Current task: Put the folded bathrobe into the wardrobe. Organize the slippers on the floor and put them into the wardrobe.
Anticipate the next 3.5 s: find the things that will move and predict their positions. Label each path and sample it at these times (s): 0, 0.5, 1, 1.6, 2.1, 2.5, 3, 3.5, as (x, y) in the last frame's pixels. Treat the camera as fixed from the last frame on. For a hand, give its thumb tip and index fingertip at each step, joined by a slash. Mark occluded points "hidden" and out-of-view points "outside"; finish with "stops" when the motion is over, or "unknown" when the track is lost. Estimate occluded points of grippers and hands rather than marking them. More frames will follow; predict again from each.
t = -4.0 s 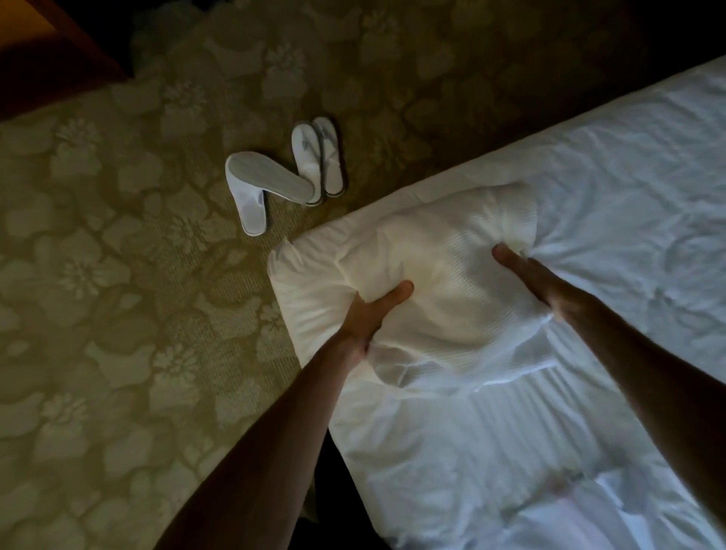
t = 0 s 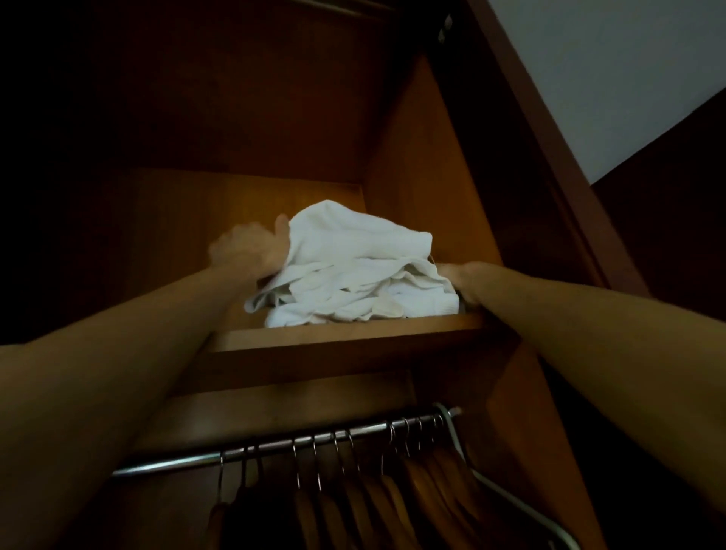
left hand: (282, 216)/(259, 268) (552, 340)/(522, 332) unknown

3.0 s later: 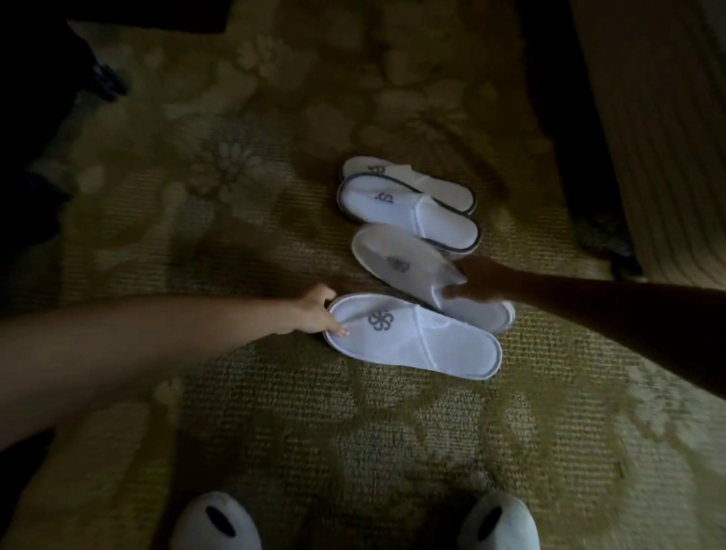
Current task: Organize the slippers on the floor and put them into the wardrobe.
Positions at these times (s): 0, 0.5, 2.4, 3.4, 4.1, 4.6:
white slipper with flower logo: (429, 276) (414, 277) (252, 341) (252, 341) (254, 331) (187, 282)
white slipper with flower logo: (414, 337) (338, 314) (325, 305) (325, 305) (320, 314) (294, 271)
white slipper with dark trim: (408, 212) (408, 212) (408, 212) (250, 341) (251, 330) (215, 285)
white slipper with dark trim: (413, 181) (413, 181) (418, 220) (333, 284) (312, 297) (292, 261)
left hand: (347, 332)/(331, 292) (290, 274)/(286, 264) (254, 238)/(233, 220) (211, 287)/(196, 267) (251, 330)/(229, 339) (202, 251)/(212, 283)
right hand: (438, 293)/(443, 278) (420, 289)/(418, 273) (426, 219)/(429, 222) (335, 275)/(344, 278) (302, 307)/(313, 297) (278, 263)/(279, 263)

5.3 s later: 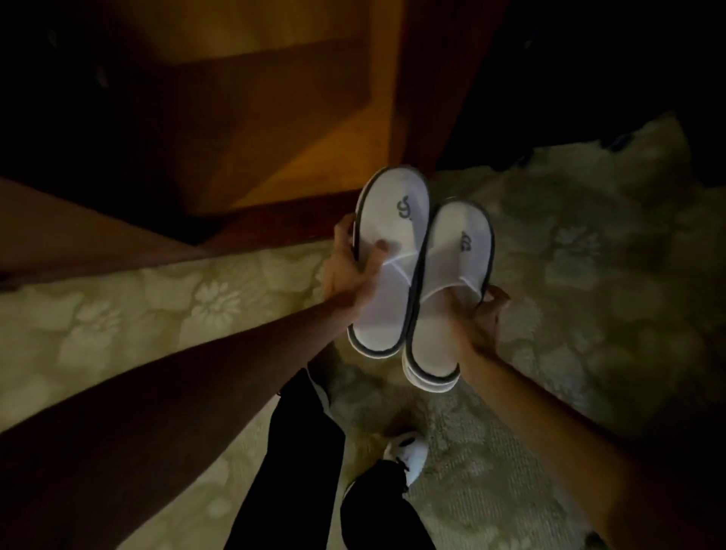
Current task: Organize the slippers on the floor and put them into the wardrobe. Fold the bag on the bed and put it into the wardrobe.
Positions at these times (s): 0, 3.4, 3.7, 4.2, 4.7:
white slipper with flower logo: (386, 268) (299, 115) stops
white slipper with flower logo: (445, 306) (310, 71) stops
white slipper with dark trim: (389, 261) (203, 103) stops
white slipper with dark trim: (449, 291) (249, 109) stops
left hand: (390, 241)/(359, 217) (216, 101)/(183, 87) (180, 80)/(150, 49) outside unknown
right hand: (449, 283)/(478, 289) (224, 79)/(253, 73) (189, 50)/(233, 32) outside unknown

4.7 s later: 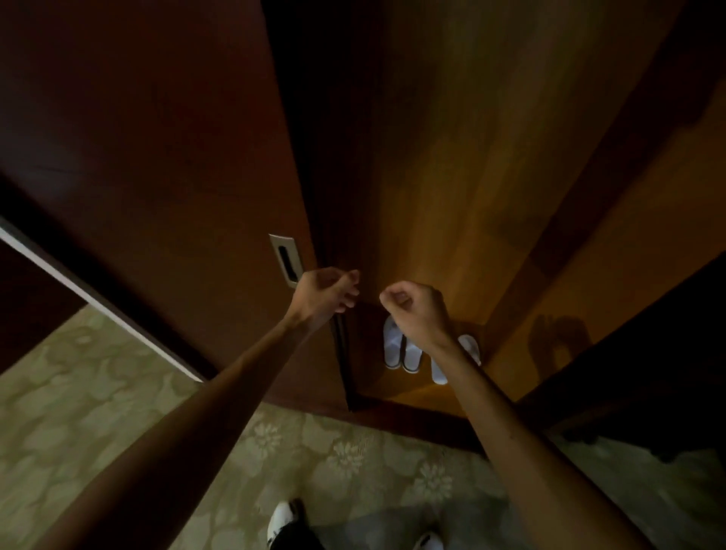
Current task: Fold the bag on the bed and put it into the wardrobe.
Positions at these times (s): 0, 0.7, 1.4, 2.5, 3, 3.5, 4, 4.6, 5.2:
dark wooden sliding wardrobe door: (170, 193) (91, 172) (189, 179) (99, 182) (60, 184) (79, 181) (158, 191) (285, 197) (366, 229)
dark wooden sliding wardrobe door: hidden hidden (26, 192) (16, 161) (70, 159) (101, 167) (158, 171) (234, 169) (281, 178)
left hand: (356, 273)/(357, 287) (279, 242)/(263, 238) (345, 248)/(336, 259) (53, 212)/(46, 200) (62, 212)/(57, 216) (86, 205)/(75, 213) (138, 215)/(125, 221) (210, 226)/(189, 234) (253, 231)/(231, 236)
right hand: (381, 295)/(381, 297) (313, 261)/(316, 281) (396, 283)/(397, 297) (99, 223)/(128, 236) (106, 213)/(119, 242) (122, 215)/(135, 246) (168, 221)/(183, 256) (230, 232)/(246, 268) (279, 241)/(296, 278)

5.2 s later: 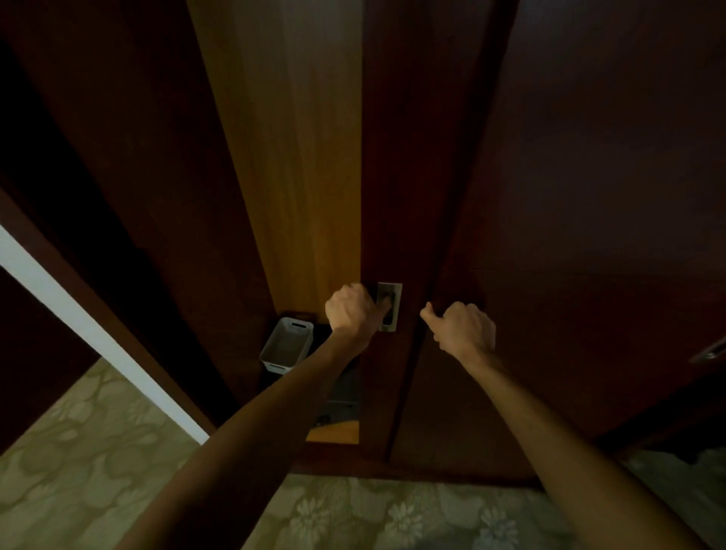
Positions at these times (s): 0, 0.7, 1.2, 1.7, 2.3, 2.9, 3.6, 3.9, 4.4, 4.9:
dark wooden sliding wardrobe door: (403, 244) (423, 249) (413, 286) (413, 286) hidden hidden hidden hidden hidden hidden
left hand: (387, 295)/(360, 303) (416, 297)/(387, 309) (413, 368)/(393, 377) (425, 537)/(424, 539) outside outside unknown
right hand: (425, 303)/(441, 337) (439, 303)/(453, 340) (438, 325)/(444, 352) outside outside unknown

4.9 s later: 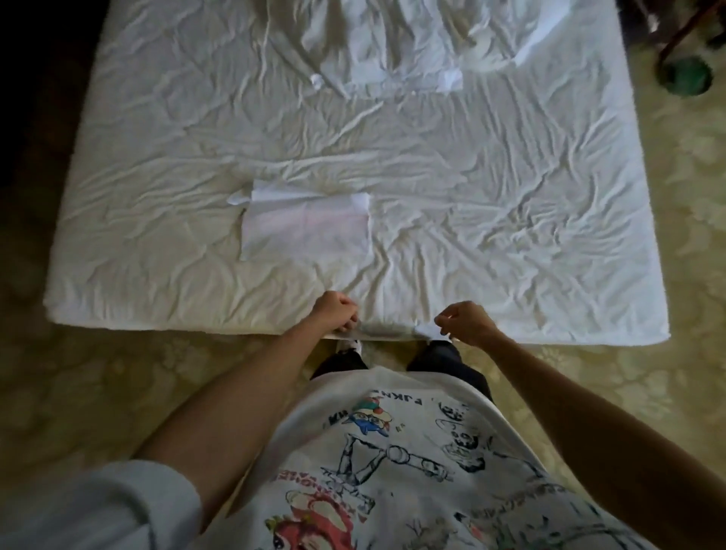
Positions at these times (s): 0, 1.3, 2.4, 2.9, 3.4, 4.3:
white mesh bag with pink zipper: (306, 223) (317, 214) (407, 146) (409, 190) (409, 173) (414, 168)
left hand: (350, 311)/(356, 313) (262, 210)/(263, 205) (345, 174)/(353, 167) (366, 222)/(364, 221) (358, 133)/(350, 129) (360, 129)/(353, 139)
right hand: (439, 321)/(441, 327) (376, 197)/(367, 189) (491, 164)/(481, 158) (481, 209)/(475, 207) (465, 128)/(463, 138) (375, 175)/(381, 178)

